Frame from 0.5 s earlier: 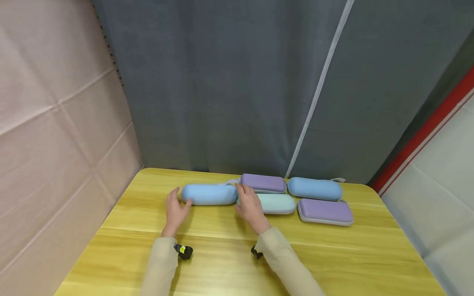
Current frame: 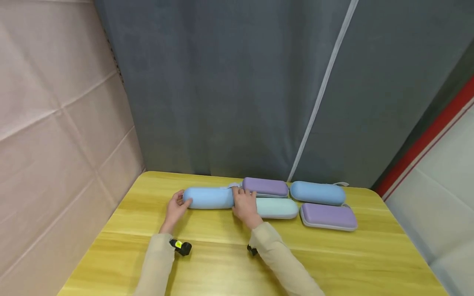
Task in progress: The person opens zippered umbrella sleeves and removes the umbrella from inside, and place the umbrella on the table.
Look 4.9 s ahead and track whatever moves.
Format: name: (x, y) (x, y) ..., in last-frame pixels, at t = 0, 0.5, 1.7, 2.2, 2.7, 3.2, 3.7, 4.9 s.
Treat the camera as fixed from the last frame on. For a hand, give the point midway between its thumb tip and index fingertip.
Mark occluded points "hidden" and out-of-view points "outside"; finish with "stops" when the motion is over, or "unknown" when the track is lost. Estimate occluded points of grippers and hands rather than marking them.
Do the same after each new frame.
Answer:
light blue zippered umbrella case: (212, 197) (211, 196) (204, 214) (211, 231) (227, 242) (247, 259) (255, 264) (255, 267)
left hand: (185, 196) (186, 196) (178, 219) (182, 237) (196, 248) (215, 263) (223, 267) (230, 265)
right hand: (232, 198) (233, 196) (226, 215) (235, 231) (254, 245) (274, 264) (281, 271) (282, 257)

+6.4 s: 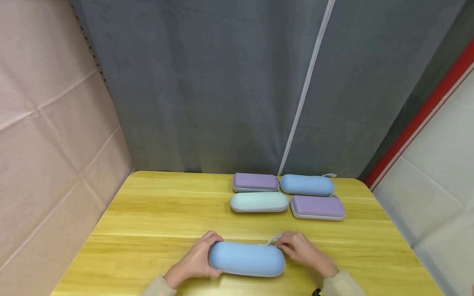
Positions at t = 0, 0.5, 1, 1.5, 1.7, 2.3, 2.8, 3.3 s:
left hand: (224, 259) (224, 259) (224, 260) (223, 262) (222, 265) (223, 273) (222, 276) (224, 284)
right hand: (278, 250) (286, 261) (284, 271) (281, 271) (282, 268) (275, 268) stops

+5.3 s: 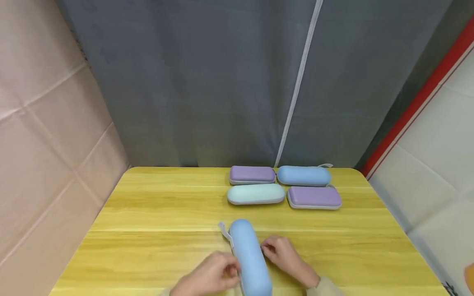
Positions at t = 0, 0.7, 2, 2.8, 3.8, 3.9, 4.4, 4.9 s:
light blue zippered umbrella case: (250, 259) (248, 259) (249, 259) (251, 259) (252, 256) (252, 256) (253, 250) (253, 248)
right hand: (262, 251) (259, 249) (257, 252) (270, 260) (285, 261) (286, 261) (292, 261) (294, 262)

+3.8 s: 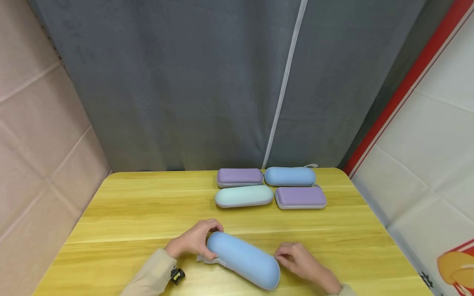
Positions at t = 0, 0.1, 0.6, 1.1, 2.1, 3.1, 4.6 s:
light blue zippered umbrella case: (243, 260) (243, 259) (244, 254) (244, 252) (244, 251) (244, 249) (244, 247)
right hand: (275, 263) (276, 263) (282, 262) (284, 263) (282, 273) (275, 275) (255, 272)

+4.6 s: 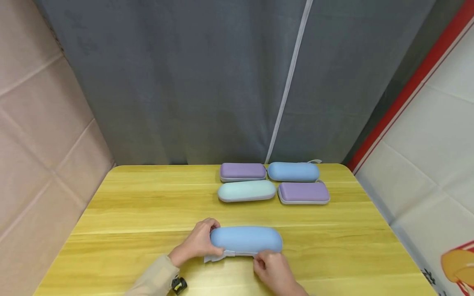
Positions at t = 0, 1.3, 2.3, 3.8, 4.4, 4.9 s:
light blue zippered umbrella case: (246, 242) (245, 242) (242, 249) (239, 250) stops
left hand: (222, 242) (221, 242) (225, 223) (238, 224) stops
right hand: (257, 267) (265, 240) (261, 272) (249, 277) (253, 273) (252, 268)

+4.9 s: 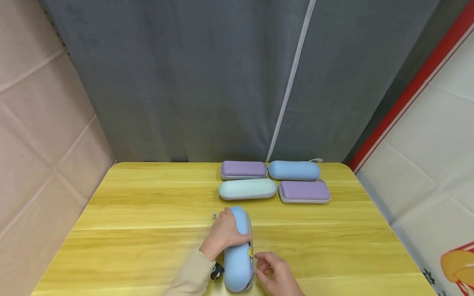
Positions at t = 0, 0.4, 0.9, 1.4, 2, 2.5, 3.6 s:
light blue zippered umbrella case: (238, 249) (237, 251) (233, 250) (235, 250) (237, 250) (241, 251) (191, 250)
folded light blue umbrella: hidden (246, 251) (242, 251) (245, 251) (248, 250) (252, 250) (294, 248)
left hand: (238, 224) (236, 227) (226, 229) (227, 228) (230, 230) (233, 230) (181, 230)
right hand: (253, 266) (250, 253) (243, 238) (242, 238) (243, 239) (247, 238) (291, 236)

